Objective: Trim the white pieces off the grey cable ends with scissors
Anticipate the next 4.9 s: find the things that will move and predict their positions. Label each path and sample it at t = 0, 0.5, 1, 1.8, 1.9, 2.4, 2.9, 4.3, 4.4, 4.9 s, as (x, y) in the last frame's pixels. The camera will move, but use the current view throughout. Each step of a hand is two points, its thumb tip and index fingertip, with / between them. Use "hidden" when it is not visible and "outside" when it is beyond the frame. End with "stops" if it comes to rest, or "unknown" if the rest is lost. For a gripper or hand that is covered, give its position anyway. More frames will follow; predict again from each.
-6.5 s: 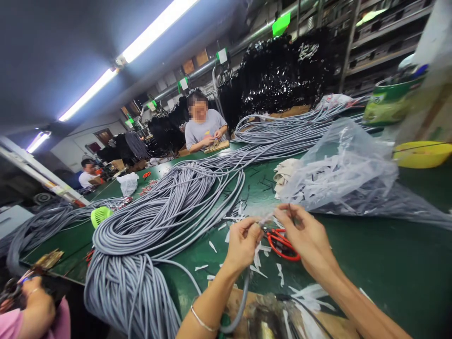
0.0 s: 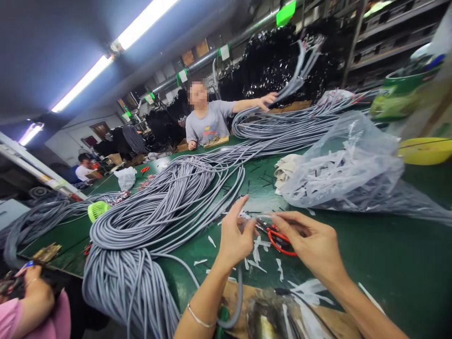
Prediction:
grey cable: (240, 282) (241, 287) (239, 286) (237, 286) (236, 289) (236, 284) (242, 279) (232, 274) (234, 273) (236, 273)
left hand: (256, 218)/(257, 201) (263, 225)/(272, 232) (261, 224)/(271, 232) (253, 218)/(263, 220) (255, 221)/(264, 222) (256, 219)/(264, 224) (263, 222)/(274, 226) (232, 204)/(239, 212) (234, 204)/(240, 212) (244, 212)/(245, 212)
right hand: (271, 216)/(270, 217) (267, 221)/(274, 232) (266, 223)/(277, 242) (276, 219)/(271, 218) (276, 221)/(266, 218) (270, 218)/(269, 228) (271, 219)/(270, 228) (256, 236)/(260, 245) (257, 242)/(255, 247) (279, 239)/(274, 228)

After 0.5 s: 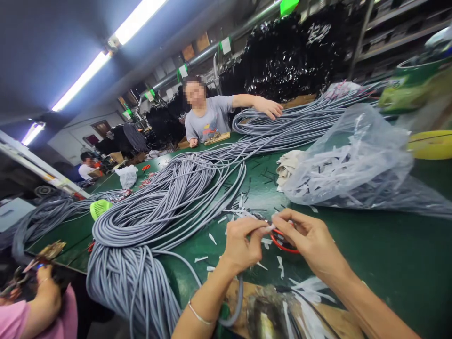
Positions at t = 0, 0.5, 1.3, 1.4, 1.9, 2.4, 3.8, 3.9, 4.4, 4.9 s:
grey cable: (241, 285) (238, 285) (236, 285) (236, 287) (236, 283) (242, 278) (232, 272) stops
small black snips: hidden hidden hidden hidden hidden hidden hidden (259, 222) (262, 229) (260, 213)
left hand: (264, 223)/(273, 230) (262, 223)/(272, 231) (254, 217)/(264, 219) (256, 219)/(265, 220) (257, 217)/(265, 223) (264, 220)/(276, 225) (233, 202)/(240, 210) (235, 202)/(241, 210) (245, 211)/(246, 210) (243, 209)/(248, 217)
right hand: (268, 219)/(275, 231) (267, 221)/(278, 241) (277, 217)/(272, 217) (277, 220)/(267, 217) (271, 216)/(270, 226) (272, 218)/(271, 227) (257, 234)/(261, 244) (258, 240)/(256, 245) (281, 236)/(276, 225) (274, 216)/(266, 219)

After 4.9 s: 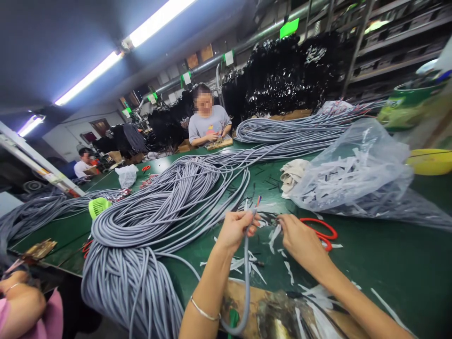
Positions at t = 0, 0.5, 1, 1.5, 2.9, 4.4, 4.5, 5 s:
red-handled scissors: (318, 232) (318, 232) (318, 232) (318, 232) (291, 217) (296, 230) stops
grey cable: (247, 273) (249, 276) (257, 282) (257, 286) (246, 277) (242, 279) stops
small black snips: (269, 218) (274, 219) (293, 219) (289, 225) (275, 250) stops
left hand: (258, 211)/(260, 221) (266, 218)/(266, 227) (282, 228)/(272, 231) (278, 218)/(278, 216) (260, 211)/(258, 215) (255, 214)/(264, 219) stops
right hand: (283, 222)/(273, 224) (273, 222)/(272, 217) (274, 214)/(275, 223) (268, 219)/(276, 235) (284, 219)/(282, 218) (278, 222)/(290, 229) stops

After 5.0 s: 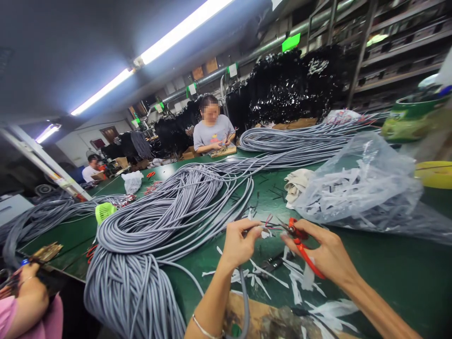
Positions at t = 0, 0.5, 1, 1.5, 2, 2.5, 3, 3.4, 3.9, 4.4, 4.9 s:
red-handled scissors: (299, 241) (299, 241) (294, 243) (290, 248) (288, 256) (295, 232) (319, 242) stops
grey cable: (244, 292) (244, 290) (245, 294) (240, 296) (238, 305) hidden hidden hidden hidden hidden hidden
grey cable: hidden hidden hidden hidden hidden hidden hidden (204, 242) (215, 237) (230, 230) (267, 243)
left hand: (261, 226)/(269, 231) (258, 223)/(265, 227) (260, 226)/(270, 230) (261, 229)/(267, 248) (259, 230)/(269, 234) outside outside (205, 230)/(206, 231) unknown
right hand: (280, 231)/(292, 238) (282, 233)/(296, 240) (285, 237)/(287, 240) (281, 239)/(285, 244) (274, 241)/(283, 254) (294, 239)/(291, 246) (262, 268)/(252, 271) (264, 261)/(259, 265) (274, 274)/(251, 267) (263, 241)/(257, 245) (281, 229)/(276, 237)

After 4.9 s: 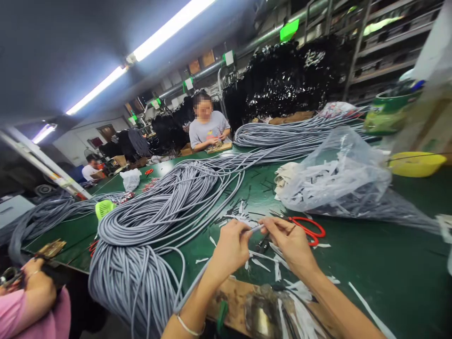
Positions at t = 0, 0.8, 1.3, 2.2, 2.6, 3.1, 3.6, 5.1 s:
grey cable: (251, 231) (204, 280) (207, 276) (201, 273) (203, 269) (205, 268) (199, 275) (204, 270)
left hand: (247, 231)/(258, 235) (242, 223)/(249, 221) (249, 228)/(255, 227) (242, 228)/(247, 229) (243, 225)/(246, 225) (243, 228)/(248, 226) (240, 223)/(247, 227) (243, 226)/(246, 225)
right hand: (261, 217)/(259, 225) (254, 223)/(252, 229) (254, 226)/(252, 234) (247, 238)/(245, 244) (254, 224)/(255, 230) (253, 225)/(255, 235) (255, 226)/(255, 233) (255, 226)/(250, 229)

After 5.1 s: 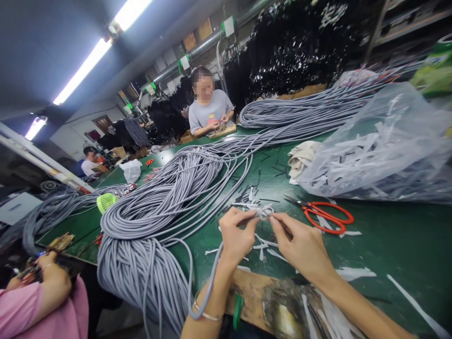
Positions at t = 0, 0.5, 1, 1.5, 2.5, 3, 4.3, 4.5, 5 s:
grey cable: (215, 266) (214, 271) (214, 275) (213, 277) (207, 279) (211, 268) (204, 280) (201, 281) (199, 278)
left hand: (256, 216)/(261, 214) (256, 217)/(259, 213) (271, 223)/(272, 222) (270, 221)/(269, 218) (267, 215)/(267, 212) (264, 217)/(267, 226) (269, 215)/(268, 226) (263, 208)/(258, 221) (257, 214)/(265, 214)
right hand: (273, 216)/(266, 219) (284, 208)/(282, 215) (276, 210)/(274, 221) (269, 214)/(269, 222) (277, 214)/(274, 222) (291, 213)/(284, 225) unknown

